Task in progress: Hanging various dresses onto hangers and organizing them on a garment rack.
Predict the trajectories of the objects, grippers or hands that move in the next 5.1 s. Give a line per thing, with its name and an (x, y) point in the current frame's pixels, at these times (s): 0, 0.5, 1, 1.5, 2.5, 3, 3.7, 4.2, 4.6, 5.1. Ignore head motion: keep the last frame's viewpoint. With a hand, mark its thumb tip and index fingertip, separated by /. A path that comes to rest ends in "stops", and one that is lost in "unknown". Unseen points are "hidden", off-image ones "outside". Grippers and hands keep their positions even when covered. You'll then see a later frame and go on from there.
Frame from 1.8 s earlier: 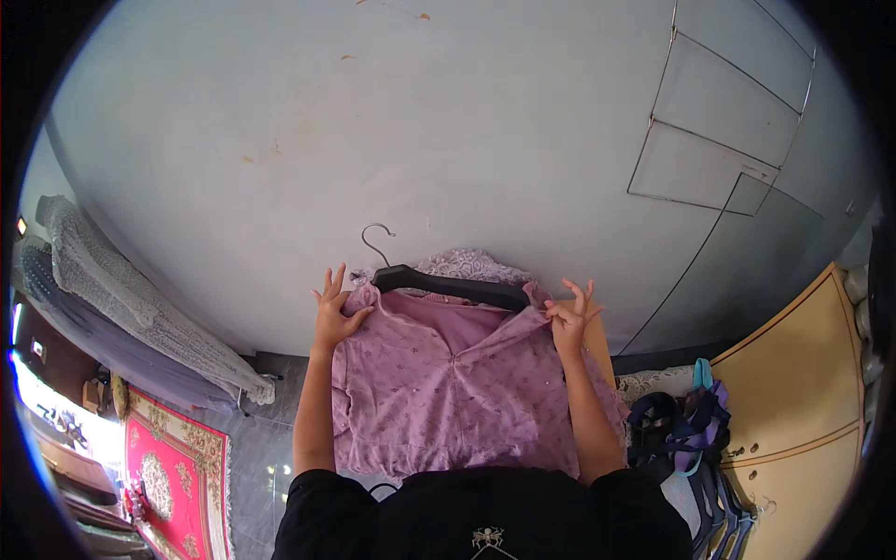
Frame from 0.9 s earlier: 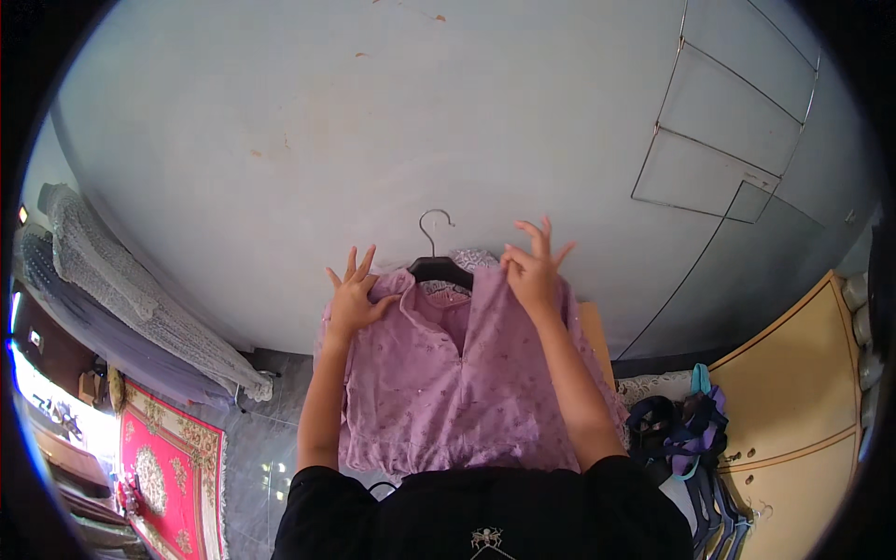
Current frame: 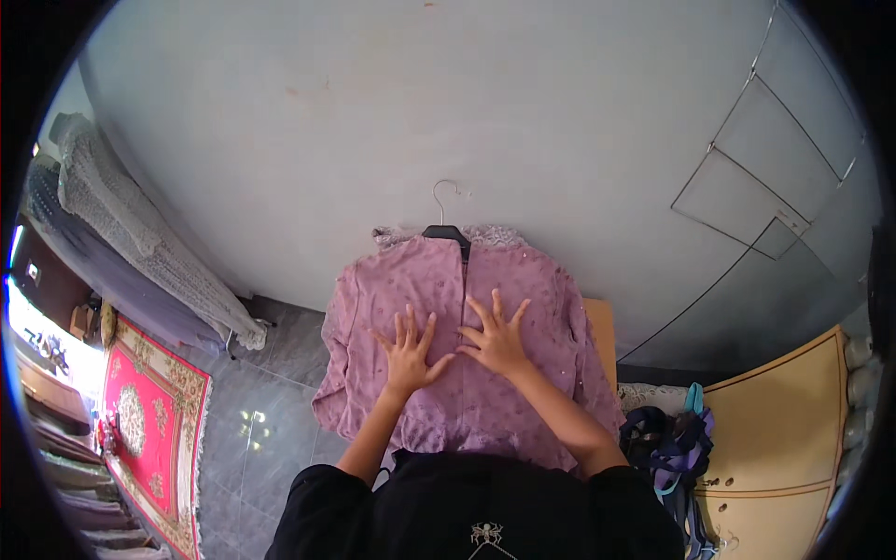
mauve embroidered blouse: (459, 357) (456, 352) (458, 358) (462, 358) (461, 352) (462, 340) (464, 353) (459, 375) (461, 376) (456, 389)
black hanger with metal hook: (444, 234) (444, 234) (444, 234) (444, 234) (444, 234) (444, 234) (457, 226) (481, 251) (493, 259) (510, 284)
left hand: (449, 354)/(430, 314) (472, 362)/(431, 311) (474, 344)/(430, 293) (476, 344)/(429, 291) (476, 343)/(437, 291) (447, 214)/(428, 197) (449, 196)/(442, 195) (481, 221)/(476, 216) (422, 275)/(409, 246) (361, 311)/(354, 278)
right hand: (460, 349)/(462, 332) (465, 339)/(466, 330) (467, 331)/(476, 329) (468, 294)/(474, 294) (478, 234)/(480, 231) (527, 269)/(529, 253) (529, 263)/(540, 243) (492, 194)/(499, 178) (513, 187)/(522, 188) (560, 223)/(566, 219)

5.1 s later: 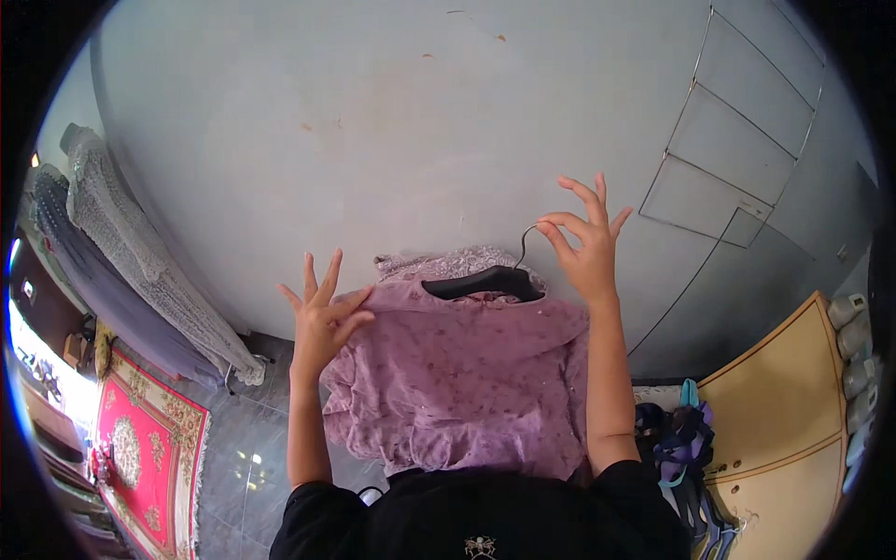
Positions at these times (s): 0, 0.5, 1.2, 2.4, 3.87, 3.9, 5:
mauve embroidered blouse: (462, 381) (474, 395) (535, 476) outside (496, 546) stops
black hanger with metal hook: (501, 280) (533, 302) (647, 431) (600, 559) (568, 527) (568, 526) (552, 531)
left hand: (374, 316)/(367, 288) (414, 329)/(403, 295) (422, 405)/(401, 367) (446, 557)/(425, 535) (402, 517)/(385, 497) (400, 515)/(385, 497) (418, 512)/(414, 488)
right hand: (538, 226)/(542, 224) (571, 234)/(579, 226) (739, 294)/(748, 274) (648, 511)/(665, 503) (629, 480)/(632, 492) (627, 482)/(630, 493) (599, 494)/(602, 499)

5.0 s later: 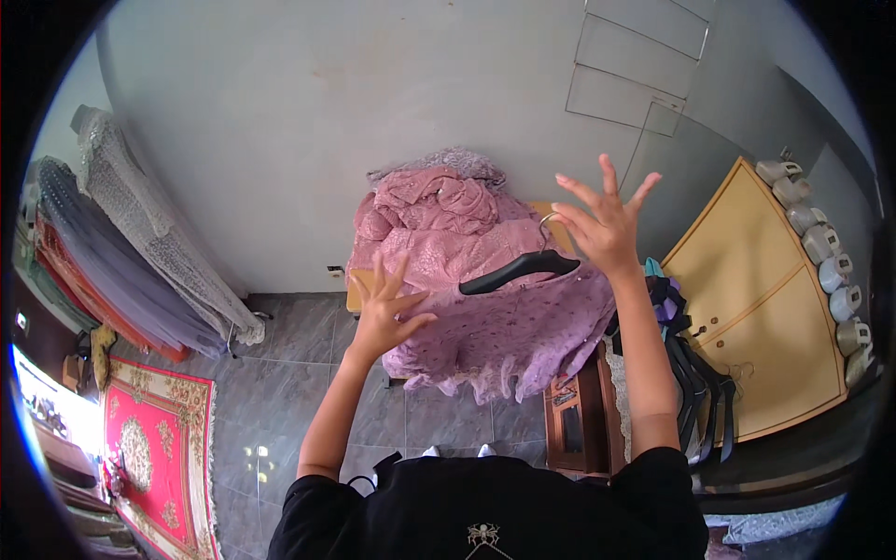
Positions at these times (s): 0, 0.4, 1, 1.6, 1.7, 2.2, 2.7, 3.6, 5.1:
mauve embroidered blouse: (501, 336) (515, 341) (503, 354) (501, 379) (503, 388) (518, 410) (535, 425) outside hidden
black hanger with metal hook: (535, 263) (532, 280) (538, 285) (563, 310) (570, 319) (590, 351) (615, 373) outside hidden
left hand: (427, 316)/(422, 291) (461, 328)/(457, 299) (476, 331)/(477, 309) (533, 327)/(572, 286) (542, 330)/(579, 297) (607, 343)/(614, 336) (650, 359)/(650, 352) outside unknown
right hand: (556, 216)/(558, 213) (546, 240)/(548, 238) (554, 238)/(549, 235) (593, 260)/(588, 260) (601, 269)/(596, 269) (636, 322)/(645, 306) (522, 432)/(565, 431) outside unknown

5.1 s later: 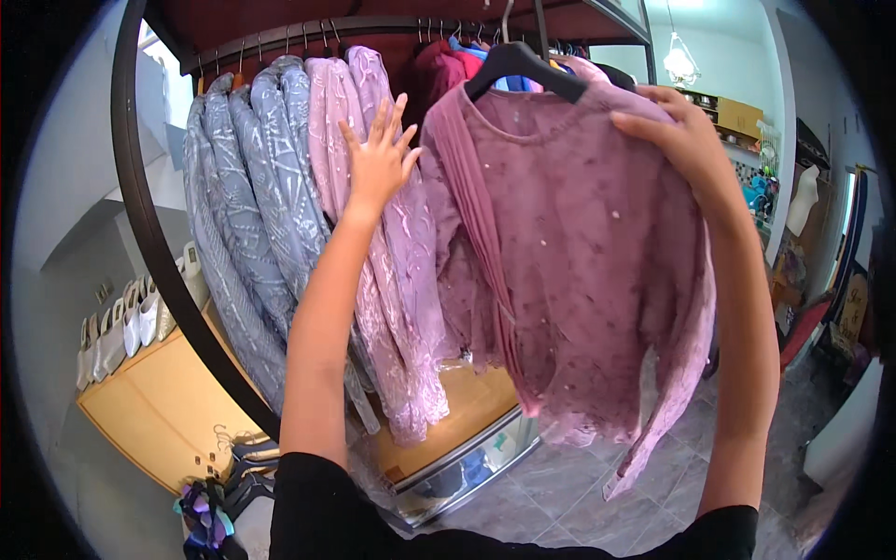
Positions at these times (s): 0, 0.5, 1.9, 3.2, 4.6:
mauve embroidered blouse: (574, 259) (516, 242) (431, 199) (396, 222) (389, 257)
black hanger with metal hook: (515, 63) (491, 71) (380, 49) hidden hidden
left hand: (418, 147)/(411, 125) (368, 162)/(362, 143) (348, 90)/(342, 61) (334, 57)/(321, 40) (288, 183)/(275, 149)
right hand: (619, 121)/(631, 106) (538, 101)/(570, 82) (373, 48)/(393, 43) (342, 57)/(349, 52) (324, 172)/(332, 171)

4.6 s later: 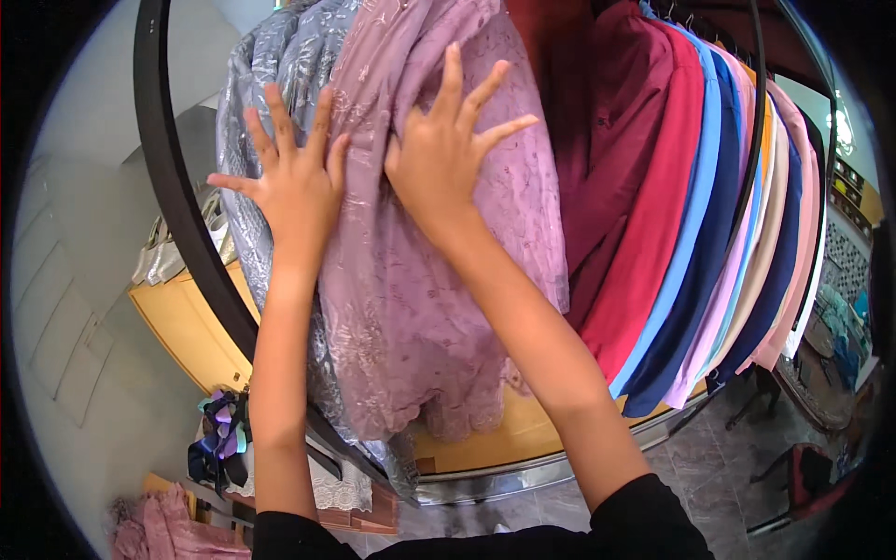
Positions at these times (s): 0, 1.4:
mauve embroidered blouse: (469, 266) (531, 235)
left hand: (347, 135)/(329, 89) (395, 168)/(382, 128)
right hand: (401, 128)/(414, 127) (560, 166)/(576, 153)

